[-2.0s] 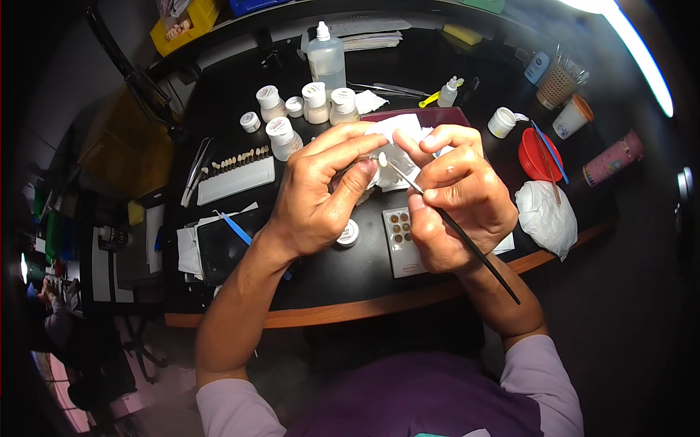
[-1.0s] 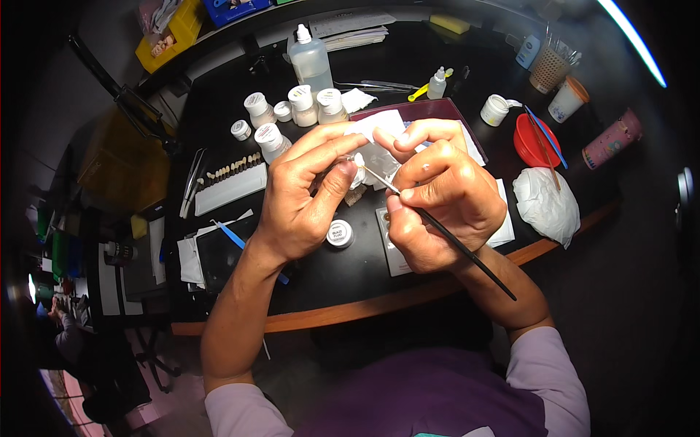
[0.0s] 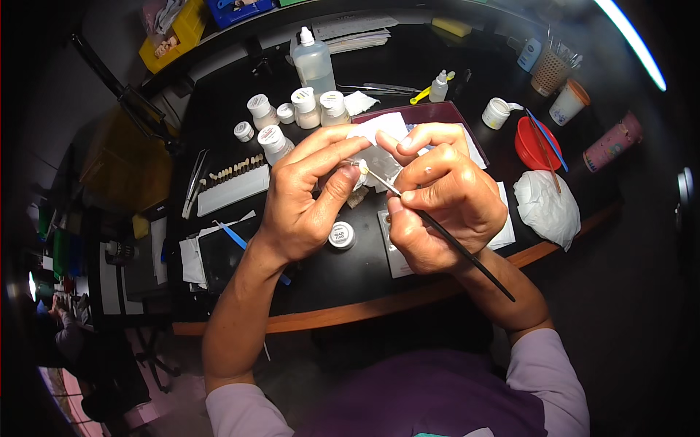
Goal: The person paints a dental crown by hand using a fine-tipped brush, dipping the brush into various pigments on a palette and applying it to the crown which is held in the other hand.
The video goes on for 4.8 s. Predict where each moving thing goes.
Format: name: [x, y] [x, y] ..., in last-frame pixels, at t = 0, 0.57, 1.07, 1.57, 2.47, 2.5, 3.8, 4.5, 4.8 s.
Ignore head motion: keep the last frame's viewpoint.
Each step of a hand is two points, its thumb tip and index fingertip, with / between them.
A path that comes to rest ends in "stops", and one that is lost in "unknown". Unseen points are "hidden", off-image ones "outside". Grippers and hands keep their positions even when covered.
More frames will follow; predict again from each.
dental crown on a holding pin: [362, 166] [349, 166] [346, 168] [348, 168] [358, 173] stops
crumpled white tissue: [380, 151] [372, 173] [372, 170] [372, 169] [377, 170] [377, 169] [380, 170] [380, 171] [374, 184]
left hand: [358, 170]/[369, 141] [346, 173]/[369, 149] [345, 174]/[369, 150] [342, 176]/[368, 150] [348, 178]/[371, 149] [349, 178]/[372, 149] [352, 179]/[373, 151] [351, 179]/[372, 151] [344, 187]/[372, 160]
right hand: [400, 195]/[412, 198] [399, 196]/[412, 200] [387, 201]/[399, 200] [389, 206]/[403, 206] [393, 210]/[407, 209] [394, 210]/[408, 209] [394, 207]/[408, 205] [399, 212]/[411, 210] [403, 209]/[412, 207]

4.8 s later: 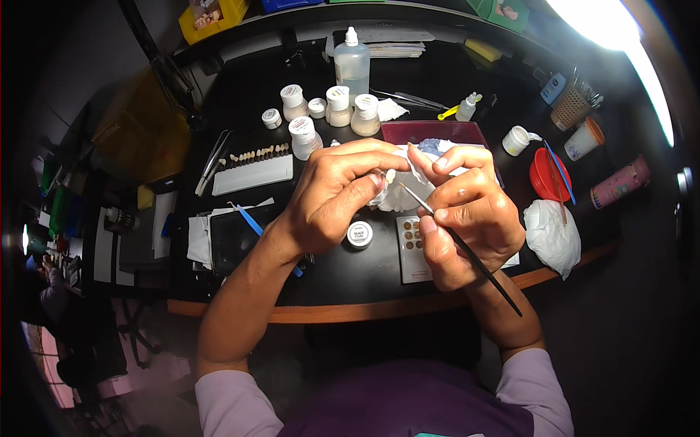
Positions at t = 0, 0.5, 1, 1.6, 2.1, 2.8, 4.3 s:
fine-tipped black paintbrush: [464, 246] [455, 255] stops
dental crown on a holding pin: [390, 176] [390, 193] [389, 193] [387, 193] stops
crumpled white tissue: [401, 190] [397, 200] [400, 198] [399, 200] [393, 202] stops
right hand: [428, 216]/[440, 215] [416, 232]/[433, 231] [414, 229]/[432, 230] [413, 229]/[431, 231] stops

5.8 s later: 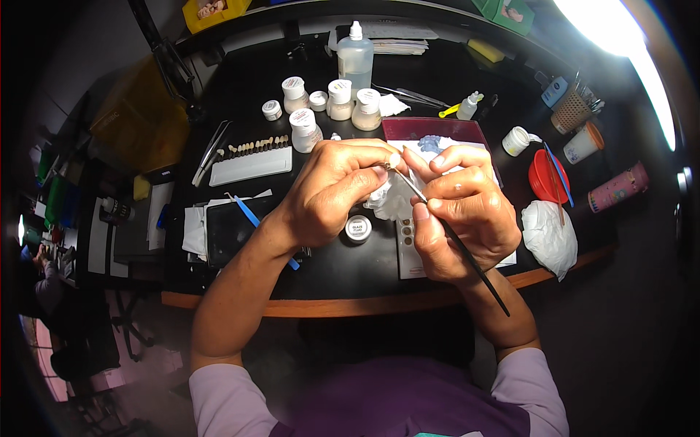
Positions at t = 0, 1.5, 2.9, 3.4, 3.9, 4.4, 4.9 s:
fine-tipped black paintbrush: [455, 237] [454, 239] [455, 241] [451, 241] [454, 263] [435, 269] [471, 249]
dental crown on a holding pin: [394, 161] [384, 162] [384, 163] [384, 162] [398, 181] [400, 180] [396, 193]
crumpled white tissue: [390, 198] [390, 196] [390, 195] [389, 194] [411, 170] [406, 170] [405, 189]
left hand: [374, 177]/[400, 173] [374, 177]/[399, 171] [373, 176]/[396, 175] [372, 177]/[397, 176] [374, 180]/[393, 161] [375, 180]/[392, 163] [369, 193]/[393, 168]
right hand: [415, 206]/[432, 206] [411, 202]/[430, 203] [412, 205]/[432, 207] [410, 206]/[428, 209] [415, 232]/[423, 231] [402, 236]/[409, 239] [436, 230]/[451, 225]

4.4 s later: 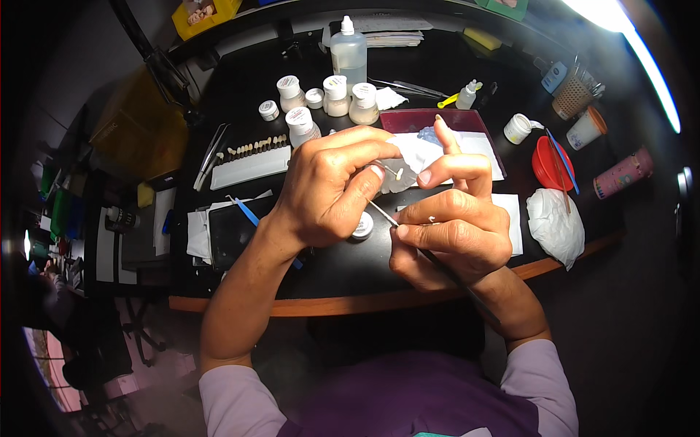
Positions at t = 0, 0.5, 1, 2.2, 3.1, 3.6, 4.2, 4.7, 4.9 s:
fine-tipped black paintbrush: [437, 263] [474, 242] [471, 243] [470, 242] [458, 238] [454, 238] stops
dental crown on a holding pin: [399, 174] [395, 187] [391, 188] [388, 189] [379, 170] stops
crumpled white tissue: [405, 164] [404, 183] [399, 192] [400, 191] [388, 199] stops
left hand: [373, 175]/[390, 157] [368, 188]/[391, 162] [369, 194]/[393, 167] [371, 193]/[396, 166] [370, 180]/[399, 172] stops
right hand: [403, 231]/[409, 234] [437, 224]/[452, 218] [428, 220]/[447, 220] [426, 217]/[444, 218] [415, 211]/[434, 211] [408, 204]/[426, 209] [407, 207]/[426, 209] [405, 210]/[424, 209] [411, 214]/[430, 215]

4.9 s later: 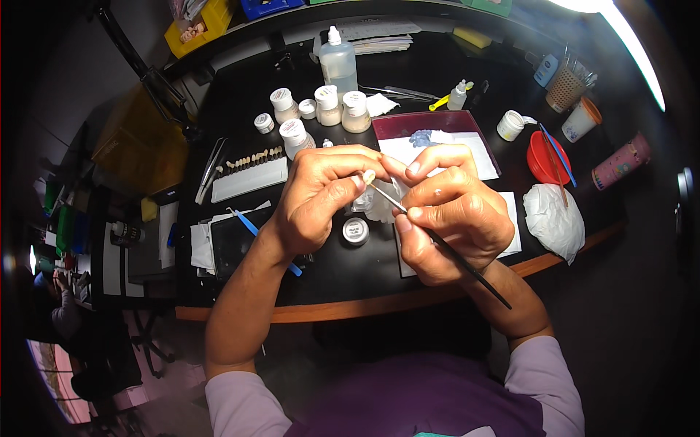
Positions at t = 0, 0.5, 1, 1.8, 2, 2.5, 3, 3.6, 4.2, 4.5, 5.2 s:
fine-tipped black paintbrush: [442, 244] [455, 249] [454, 248] [454, 247] [450, 237] [447, 236] [471, 227] [460, 233] [518, 214] [529, 178] [491, 165]
dental crown on a holding pin: [369, 176] [383, 195] [383, 194] [377, 185] [378, 171] [379, 170] [379, 145] [367, 143] hidden hidden [391, 147]
crumpled white tissue: [377, 202] [388, 201] [388, 199] [385, 204] [382, 205] [380, 207] [388, 134] [386, 136] [341, 146] [343, 132] [343, 132]
left hand: [358, 188]/[386, 180] [355, 202]/[384, 172] [357, 200]/[381, 174] [359, 193]/[385, 174] [359, 185]/[385, 180] [360, 184]/[384, 181] [359, 154]/[371, 130] [345, 146]/[371, 132] [328, 152]/[341, 138] [302, 139]/[309, 122] [380, 148]/[394, 144]
right hand: [400, 218]/[417, 218] [414, 230]/[430, 228] unknown

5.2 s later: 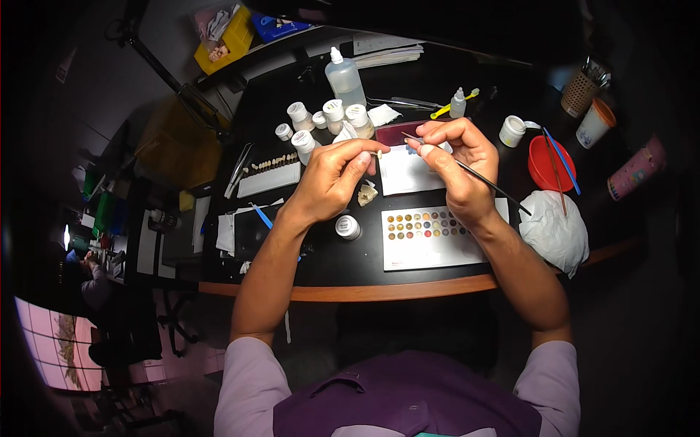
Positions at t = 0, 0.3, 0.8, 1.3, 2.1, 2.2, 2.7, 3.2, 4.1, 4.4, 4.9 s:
fine-tipped black paintbrush: [468, 169] [465, 202] [453, 243] [435, 246] [436, 252] [436, 251] [436, 250] [434, 251] [431, 224] [431, 225] hidden
dental crown on a holding pin: [380, 154] [386, 178] [384, 191] [383, 191] [386, 194] [386, 194] [387, 194] [386, 194] [384, 162] stops
left hand: [368, 155]/[384, 151] [373, 178]/[391, 169] [369, 193]/[394, 179] [367, 194]/[398, 178] [368, 198]/[401, 179] [368, 198]/[401, 179] [368, 197]/[401, 183] [369, 195]/[399, 178] [369, 170]/[399, 187] stops
right hand: [422, 150]/[427, 142] [417, 190]/[423, 180] [416, 219]/[423, 217] [404, 224]/[410, 222] [401, 222]/[412, 225] [401, 221]/[412, 224] [401, 222]/[412, 225] [400, 221]/[411, 223] [397, 192]/[407, 194] [395, 193]/[406, 195] unknown

